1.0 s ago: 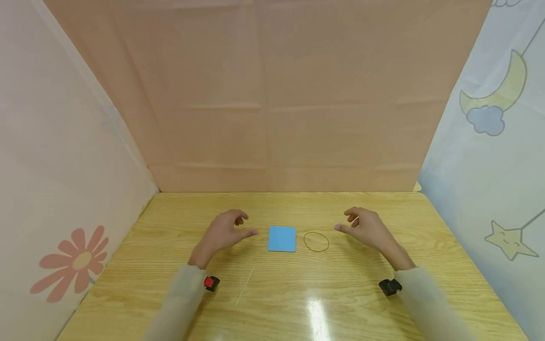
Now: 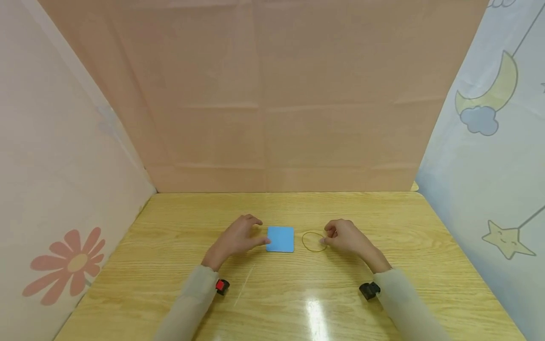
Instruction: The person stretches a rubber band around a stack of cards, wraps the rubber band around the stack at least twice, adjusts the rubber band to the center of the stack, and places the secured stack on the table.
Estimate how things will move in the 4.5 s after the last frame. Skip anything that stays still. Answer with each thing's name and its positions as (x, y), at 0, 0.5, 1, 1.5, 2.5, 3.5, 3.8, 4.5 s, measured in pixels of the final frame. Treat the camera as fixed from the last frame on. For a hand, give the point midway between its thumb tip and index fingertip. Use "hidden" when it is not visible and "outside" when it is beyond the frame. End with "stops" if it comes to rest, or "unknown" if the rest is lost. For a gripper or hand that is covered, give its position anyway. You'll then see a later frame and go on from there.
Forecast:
left hand: (269, 236) (273, 237) (278, 236) (280, 238) (279, 239) (278, 238) (277, 232) (280, 230)

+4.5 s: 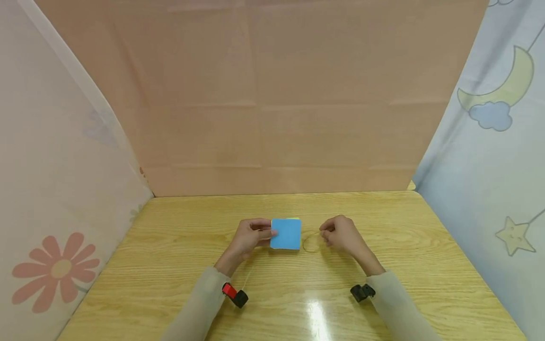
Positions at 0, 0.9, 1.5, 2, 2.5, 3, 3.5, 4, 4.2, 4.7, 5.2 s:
stack of blue cards: (285, 234) (292, 236) (293, 236) (291, 233) (287, 225) (284, 222) (281, 219) (281, 218) (281, 218) (281, 217) (285, 212)
yellow rubber band: (312, 238) (314, 223) (307, 222) (305, 224) (297, 219) (295, 218) (292, 218) (291, 218) (292, 218) (292, 215) (295, 210)
left hand: (279, 231) (283, 232) (285, 233) (284, 231) (280, 225) (276, 223) (273, 221) (273, 219) (273, 219) (274, 218) (278, 213)
right hand: (326, 234) (319, 217) (314, 217) (309, 223) (305, 231) (304, 237) (302, 241) (302, 247) (302, 249) (302, 256) (302, 256)

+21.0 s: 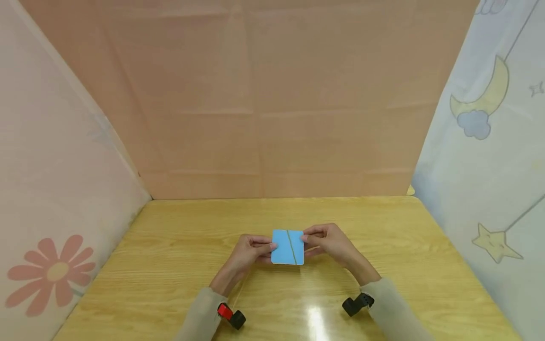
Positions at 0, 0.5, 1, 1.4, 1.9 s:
stack of blue cards: (288, 247) (287, 244) (291, 242) (296, 234) (301, 229)
yellow rubber band: (292, 247) (290, 244) (295, 242) (300, 233) (304, 230)
left hand: (281, 248) (280, 245) (284, 244) (299, 246) (322, 254)
right hand: (306, 240) (304, 240) (308, 238) (315, 229) (320, 228)

